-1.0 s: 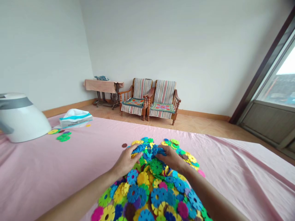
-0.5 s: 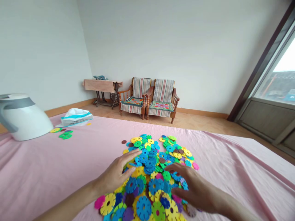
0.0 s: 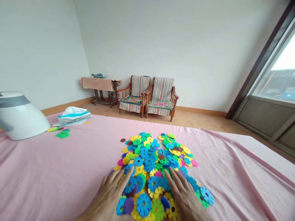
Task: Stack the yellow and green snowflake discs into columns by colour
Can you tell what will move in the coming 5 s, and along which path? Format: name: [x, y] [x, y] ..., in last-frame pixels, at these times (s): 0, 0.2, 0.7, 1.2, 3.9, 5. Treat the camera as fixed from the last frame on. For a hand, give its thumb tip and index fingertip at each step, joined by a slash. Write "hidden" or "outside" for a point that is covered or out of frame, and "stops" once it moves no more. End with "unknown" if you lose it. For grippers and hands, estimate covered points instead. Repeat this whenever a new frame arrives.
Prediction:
pile of colourful snowflake discs: [154, 175] [153, 170] [151, 174] [151, 175] [151, 163] [151, 162]
left hand: [130, 216]/[132, 170] [135, 181]/[141, 157] [138, 164]/[141, 143] [113, 206]/[120, 168] [138, 131]/[135, 128] [152, 126]/[152, 125]
right hand: [170, 209]/[164, 173] [157, 185]/[154, 157] [166, 155]/[163, 146] outside/[197, 184] [166, 136]/[171, 130] [173, 139]/[172, 140]

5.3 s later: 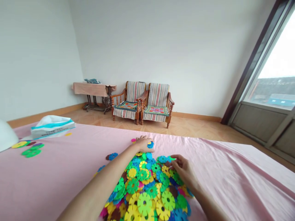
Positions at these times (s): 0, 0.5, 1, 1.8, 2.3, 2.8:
pile of colourful snowflake discs: [147, 185] [138, 203] [136, 208] [140, 204] [139, 205] [139, 216]
left hand: [152, 145]/[152, 141] [118, 190]/[130, 170] outside/[94, 185] [102, 218]/[108, 182] [100, 205]/[105, 183] outside
right hand: [171, 160]/[170, 158] [176, 169]/[174, 163] unknown

